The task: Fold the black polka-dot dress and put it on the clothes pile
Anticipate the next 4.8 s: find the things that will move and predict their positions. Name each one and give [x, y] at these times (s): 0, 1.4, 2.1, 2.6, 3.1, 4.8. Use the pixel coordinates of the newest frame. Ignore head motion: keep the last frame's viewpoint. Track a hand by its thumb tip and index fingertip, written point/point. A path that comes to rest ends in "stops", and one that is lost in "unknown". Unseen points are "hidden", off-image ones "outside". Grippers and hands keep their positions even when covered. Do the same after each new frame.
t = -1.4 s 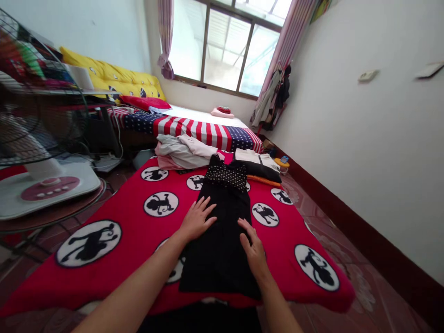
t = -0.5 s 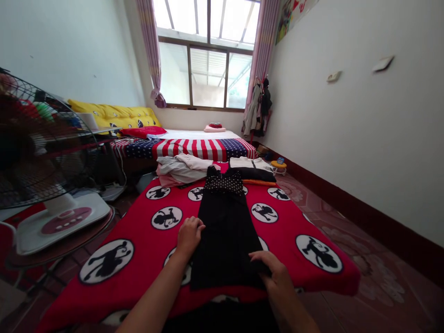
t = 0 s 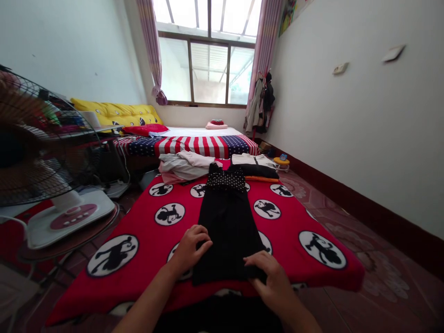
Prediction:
black polka-dot dress: [228, 223] [226, 234] [227, 193] [227, 207] [227, 206] [222, 210]
left hand: [211, 240]/[211, 242] [195, 259]/[212, 259] [210, 173]/[212, 177] [210, 208]/[202, 200] [199, 212]/[195, 207] [175, 213]/[178, 209]
right hand: [252, 273]/[246, 267] [257, 254]/[245, 249] [249, 176]/[250, 178] [250, 208]/[252, 209] [222, 229]/[223, 202] [241, 204]/[245, 207]

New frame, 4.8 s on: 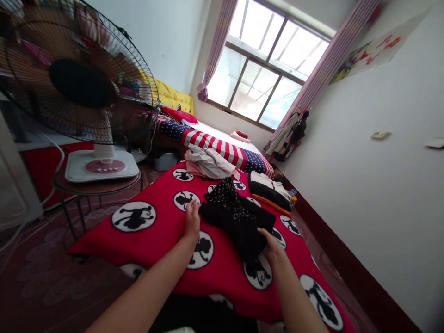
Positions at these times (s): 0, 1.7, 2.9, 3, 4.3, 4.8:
black polka-dot dress: [236, 218] [238, 221] [223, 225] [223, 222] [225, 224] [223, 228]
left hand: [194, 202]/[196, 200] [208, 212]/[203, 217] [213, 211]/[214, 200] [212, 212]/[213, 201] [207, 216]/[208, 215] [234, 213]/[235, 210]
right hand: [260, 221]/[261, 226] [262, 220]/[266, 221] [235, 212]/[234, 207] [221, 209]/[227, 200] [255, 225]/[254, 223] [253, 228]/[253, 222]

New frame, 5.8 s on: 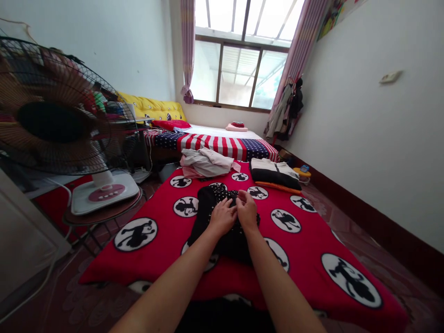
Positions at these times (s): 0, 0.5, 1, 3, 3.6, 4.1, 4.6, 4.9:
left hand: [237, 212]/[240, 207] [221, 197]/[212, 191] [206, 204]/[203, 206] [197, 200]/[197, 191] [226, 205]/[231, 199] [227, 207]/[232, 201] stops
right hand: [242, 201]/[241, 194] [241, 206]/[239, 201] [228, 207]/[225, 204] [224, 211]/[220, 210] [246, 205]/[246, 199] [246, 195]/[248, 192] [260, 218]/[257, 215] [250, 194]/[253, 192]

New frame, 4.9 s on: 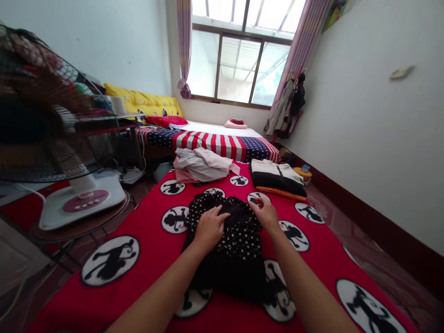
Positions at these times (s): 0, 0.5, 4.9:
black polka-dot dress: [229, 245] [224, 241] [271, 174]
left hand: [222, 220]/[230, 214] [234, 199]/[236, 188] unknown
right hand: [251, 203]/[254, 200] [247, 196]/[245, 200] [281, 177]/[280, 167]

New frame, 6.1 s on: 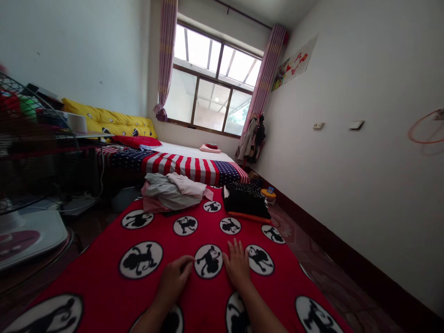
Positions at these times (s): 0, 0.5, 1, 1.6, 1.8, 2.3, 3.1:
left hand: [192, 262]/[197, 262] [191, 270]/[194, 269] [190, 268]/[193, 266] [190, 268]/[193, 266] [190, 268]/[194, 266] [189, 267]/[194, 263] [185, 193]/[190, 183]
right hand: [225, 252]/[229, 241] [227, 260]/[229, 249] [227, 259]/[229, 250] [227, 259]/[229, 249] [227, 259]/[229, 249] [227, 259]/[229, 250] [227, 263]/[226, 253]

